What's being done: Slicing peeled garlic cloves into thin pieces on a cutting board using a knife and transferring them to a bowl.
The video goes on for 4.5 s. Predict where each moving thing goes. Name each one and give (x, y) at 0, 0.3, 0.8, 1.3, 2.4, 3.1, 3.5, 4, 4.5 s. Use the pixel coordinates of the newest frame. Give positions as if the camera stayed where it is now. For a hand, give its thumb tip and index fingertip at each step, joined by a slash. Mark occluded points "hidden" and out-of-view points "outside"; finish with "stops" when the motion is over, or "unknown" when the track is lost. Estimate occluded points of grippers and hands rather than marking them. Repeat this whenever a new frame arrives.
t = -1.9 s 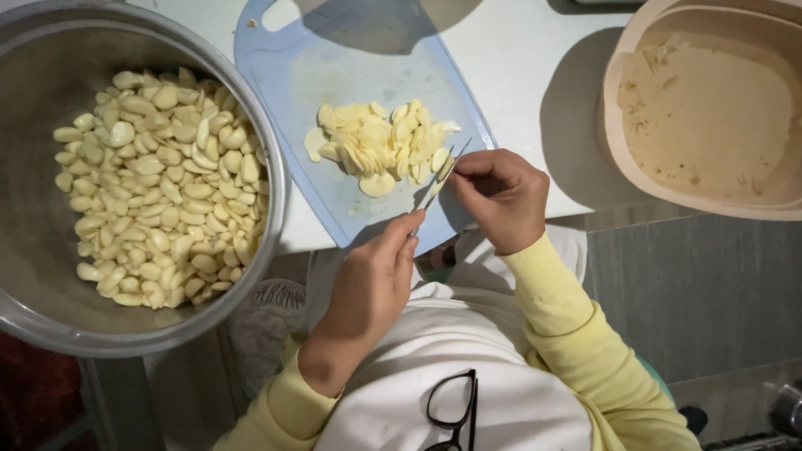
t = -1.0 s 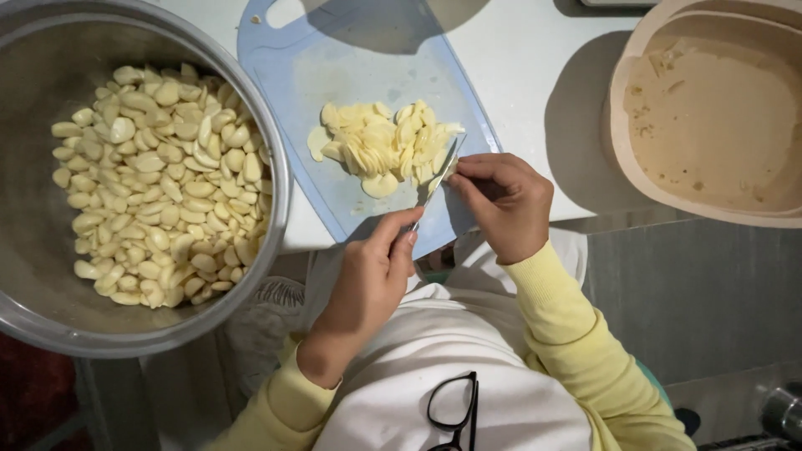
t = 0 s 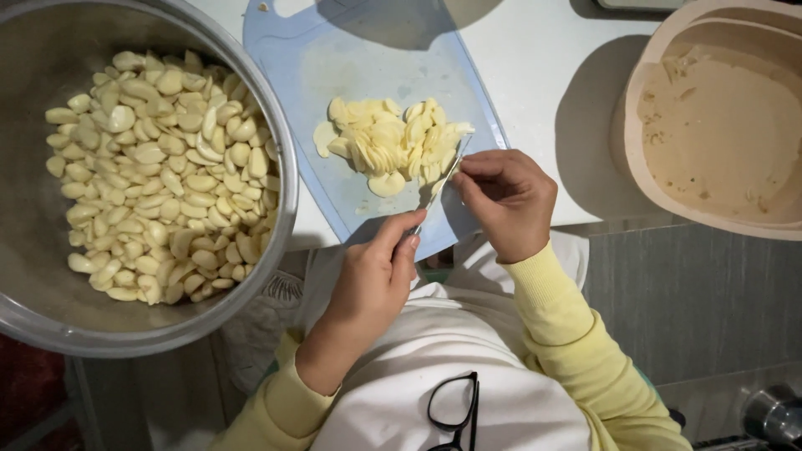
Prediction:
small paring knife: (436, 193) (433, 192) (434, 196) (439, 192) (446, 178) (435, 193) (435, 197) (440, 188) (446, 181)
left hand: (410, 238)/(425, 216) (408, 239)/(422, 216) (408, 238)/(425, 218) (411, 237)/(427, 215) (425, 217)/(437, 194) (412, 240)/(426, 215) (412, 245)/(425, 219) (418, 234)/(430, 209) (424, 225)/(435, 200)

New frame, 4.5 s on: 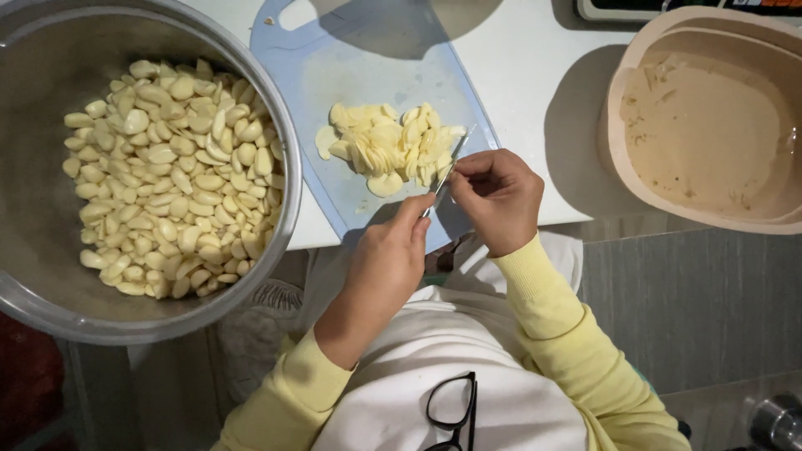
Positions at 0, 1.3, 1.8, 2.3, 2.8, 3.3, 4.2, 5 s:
small paring knife: (442, 182) (421, 211) (400, 221) (405, 223) (404, 228) (401, 232) (389, 236) (398, 233)
left hand: (422, 223)/(432, 200) (407, 233)/(421, 218) (387, 244)/(401, 227) (397, 238)/(407, 217) (405, 234)/(412, 217) (402, 242)/(408, 234) (392, 245)/(407, 237) (397, 242)/(406, 226)
right hand: (452, 176)/(461, 169) outside (248, 136)/(250, 154) (220, 156)/(215, 152) (214, 175)/(207, 165) (188, 223)/(119, 209) (144, 143)/(128, 133) (183, 200)/(154, 188)

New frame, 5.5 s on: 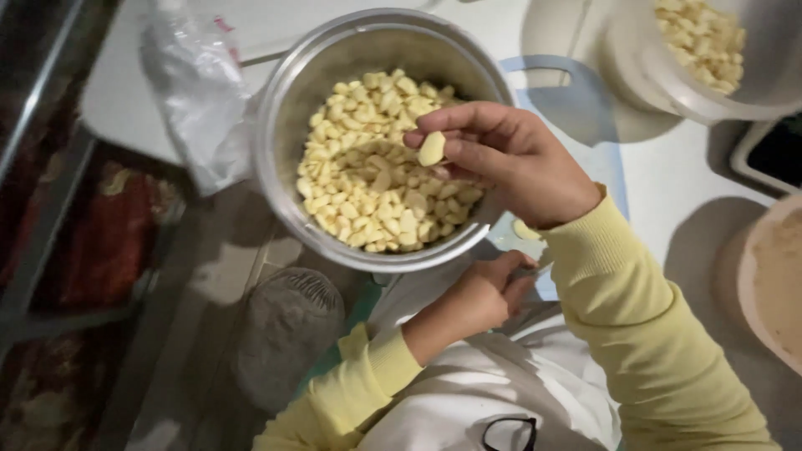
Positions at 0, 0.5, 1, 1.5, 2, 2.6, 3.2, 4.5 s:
small paring knife: (535, 267) (562, 265) (589, 263) (586, 262) (589, 263) (596, 258) stops
peeled garlic clove: (431, 149) (604, 219) (614, 260) (603, 252) stops
left hand: (528, 280)/(535, 273) (545, 293)/(552, 281) (561, 286)/(573, 273) (564, 286)/(572, 275) (564, 286)/(574, 275) (575, 280)/(583, 270) stops
right hand: (445, 150)/(421, 127) (610, 234)/(608, 203) (611, 266)/(624, 248) (602, 258)/(616, 249) stops

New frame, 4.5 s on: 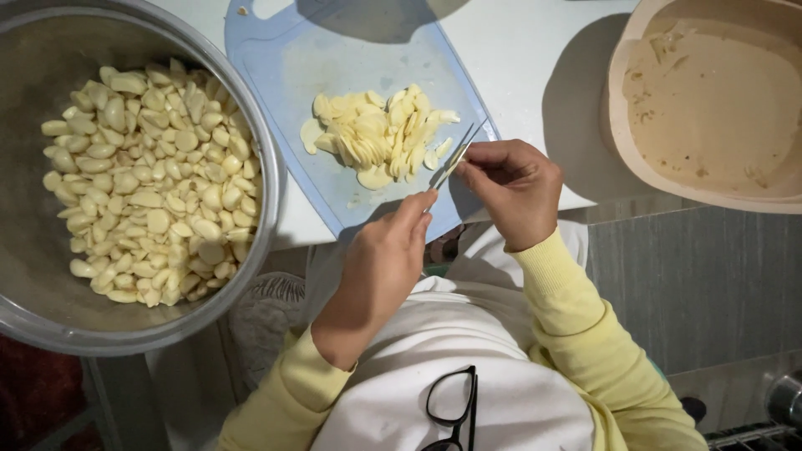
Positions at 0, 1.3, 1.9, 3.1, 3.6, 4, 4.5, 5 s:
small paring knife: (445, 175) (435, 190) (451, 167) (433, 181) (434, 182) (436, 177) (430, 179) (427, 179)
left hand: (426, 217)/(434, 195) (419, 237)/(428, 213) (432, 210)/(439, 189) (417, 224)/(425, 200) (415, 226)/(425, 200) (413, 216)/(427, 195) (409, 221)/(422, 202) (407, 224)/(421, 203)

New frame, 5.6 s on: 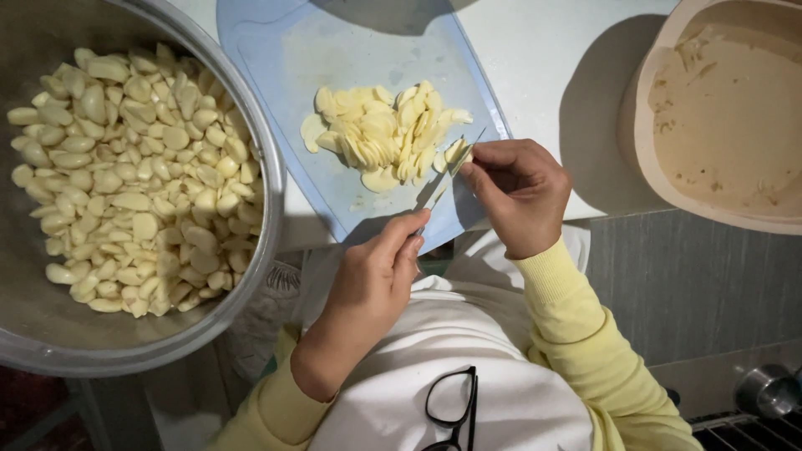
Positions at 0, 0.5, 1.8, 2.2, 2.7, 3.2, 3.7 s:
small paring knife: (437, 193) (443, 186) (446, 183) (452, 174) (459, 163) (442, 184) (444, 185)
left hand: (416, 240)/(428, 217) (421, 230)/(432, 209) (423, 227)/(437, 204) (429, 220)/(441, 195) (438, 203)/(449, 180) (421, 229)/(433, 205) (424, 234)/(433, 208)

